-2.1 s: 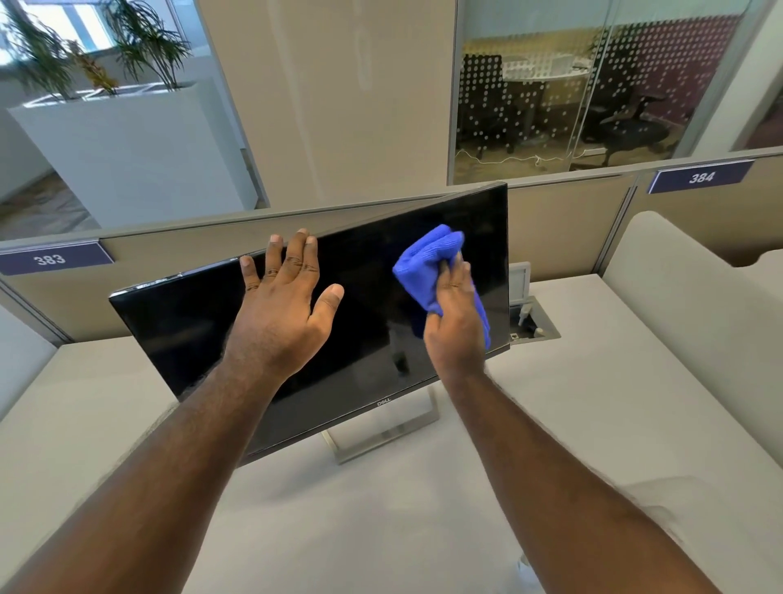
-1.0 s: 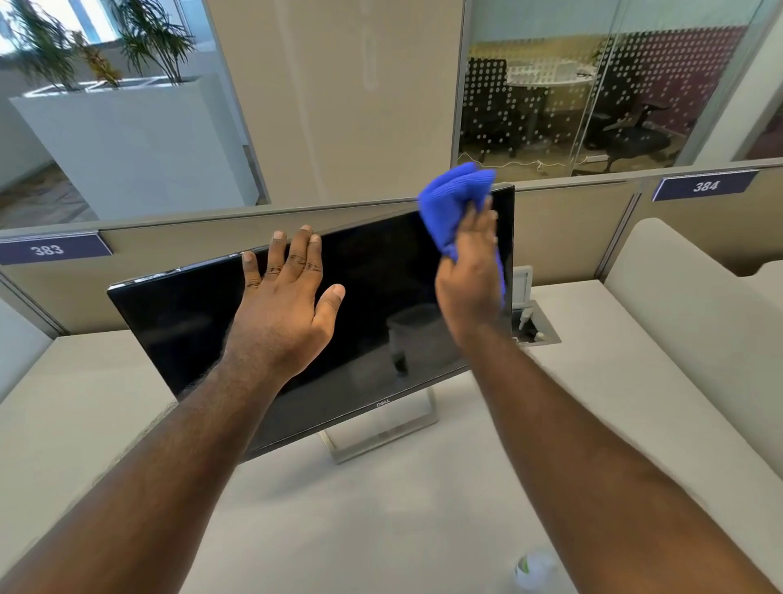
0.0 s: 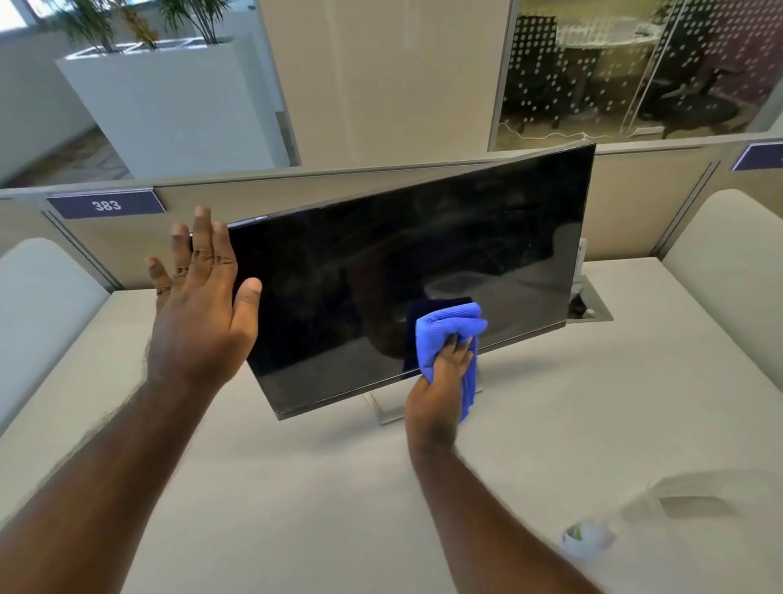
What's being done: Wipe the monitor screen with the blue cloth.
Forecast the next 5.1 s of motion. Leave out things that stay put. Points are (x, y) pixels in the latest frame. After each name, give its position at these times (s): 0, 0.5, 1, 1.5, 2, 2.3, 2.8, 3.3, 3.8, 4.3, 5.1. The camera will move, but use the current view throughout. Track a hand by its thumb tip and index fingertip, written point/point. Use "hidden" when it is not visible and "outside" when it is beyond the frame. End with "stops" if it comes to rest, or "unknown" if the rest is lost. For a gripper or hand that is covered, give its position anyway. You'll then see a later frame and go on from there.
blue cloth: (448, 340) (403, 360) (317, 326) (370, 403) (513, 331) (565, 294) (457, 297) (515, 250) (397, 249) (341, 407) (419, 457)
left hand: (249, 281)/(220, 222) (239, 286)/(211, 226) (218, 272)/(207, 223) (226, 279)/(209, 226) (231, 282)/(211, 227) (235, 279)/(211, 223) (246, 280)/(216, 226) (251, 281)/(214, 224) (248, 284)/(214, 226) (244, 286)/(212, 229) (376, 445)/(395, 403)
right hand: (435, 369)/(455, 339) (388, 396)/(411, 359) (278, 345)/(276, 298) (362, 425)/(353, 390) (497, 349)/(500, 322) (550, 308)/(571, 281) (434, 324)/(476, 287) (495, 277)/(521, 238) (384, 280)/(393, 229) (339, 424)/(319, 382) (439, 437)/(417, 387)

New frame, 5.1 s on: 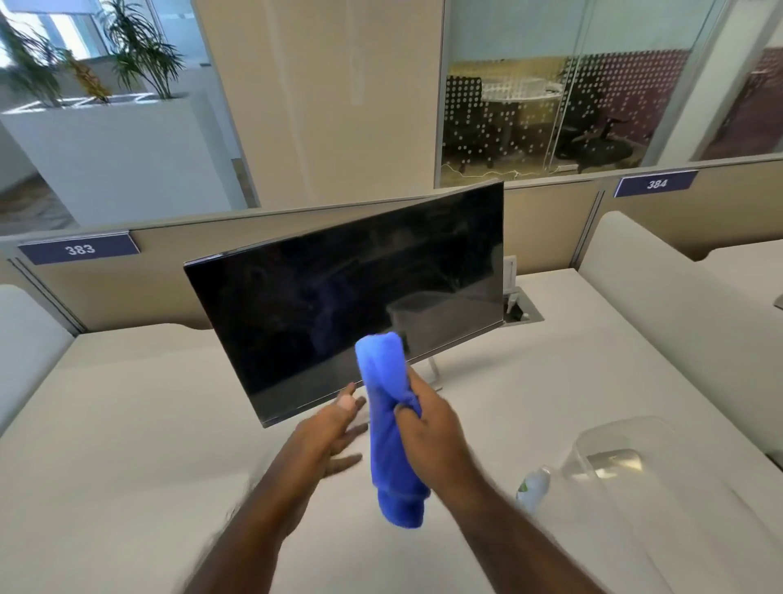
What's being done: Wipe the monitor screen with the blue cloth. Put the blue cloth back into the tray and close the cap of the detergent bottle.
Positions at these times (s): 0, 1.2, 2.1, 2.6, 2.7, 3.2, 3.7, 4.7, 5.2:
blue cloth: (390, 423) (505, 269) (453, 249) (507, 246) (510, 247) (470, 272) (599, 336) (742, 494) (732, 489)
left hand: (357, 399)/(368, 378) (356, 249)/(337, 211) (358, 244)/(337, 213) (359, 244)/(339, 210) (359, 245)/(338, 210) (358, 251)/(336, 211) (540, 312)/(550, 328) (622, 450)/(612, 450) (623, 460)/(626, 463)
right hand: (405, 407)/(384, 368) (479, 312)/(495, 278) (415, 281)/(423, 242) (476, 283)/(486, 243) (484, 281)/(499, 245) (438, 297)/(427, 269) (545, 363)/(519, 329) (696, 503)/(711, 475) (702, 503)/(710, 483)

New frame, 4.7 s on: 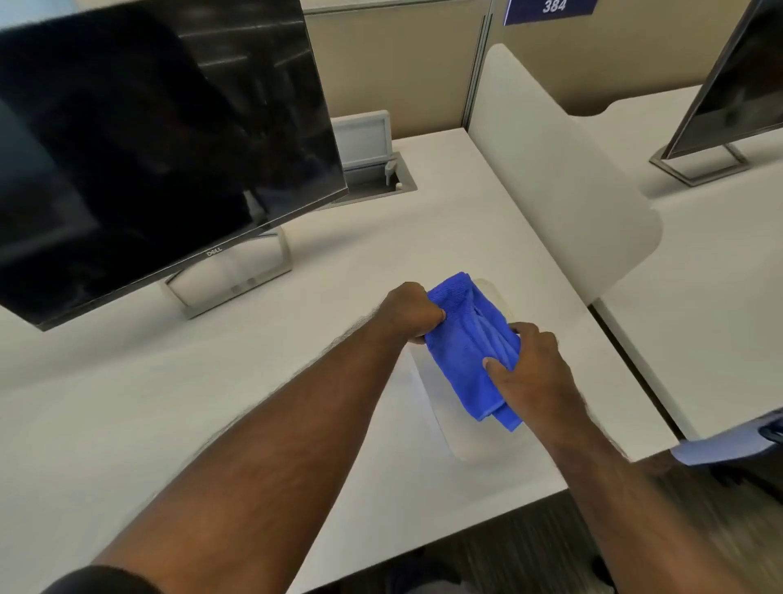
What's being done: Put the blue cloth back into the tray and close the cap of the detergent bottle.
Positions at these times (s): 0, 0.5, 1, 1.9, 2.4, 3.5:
blue cloth: (472, 347) (473, 343) (457, 342) (414, 372) stops
small white spray bottle: hidden hidden hidden (349, 359) (333, 374) (429, 315)
small clear bottle cap: hidden hidden hidden hidden (301, 329) (438, 270)
left hand: (435, 316)/(431, 316) (439, 325)/(443, 327) (441, 277)/(438, 267) (328, 394)/(336, 379) (302, 320)/(303, 310) (386, 323)/(373, 288)
right hand: (488, 356)/(511, 329) (497, 355)/(512, 336) (472, 351)/(481, 318) (340, 366)/(350, 349) (324, 383)/(331, 364) (417, 306)/(424, 289)

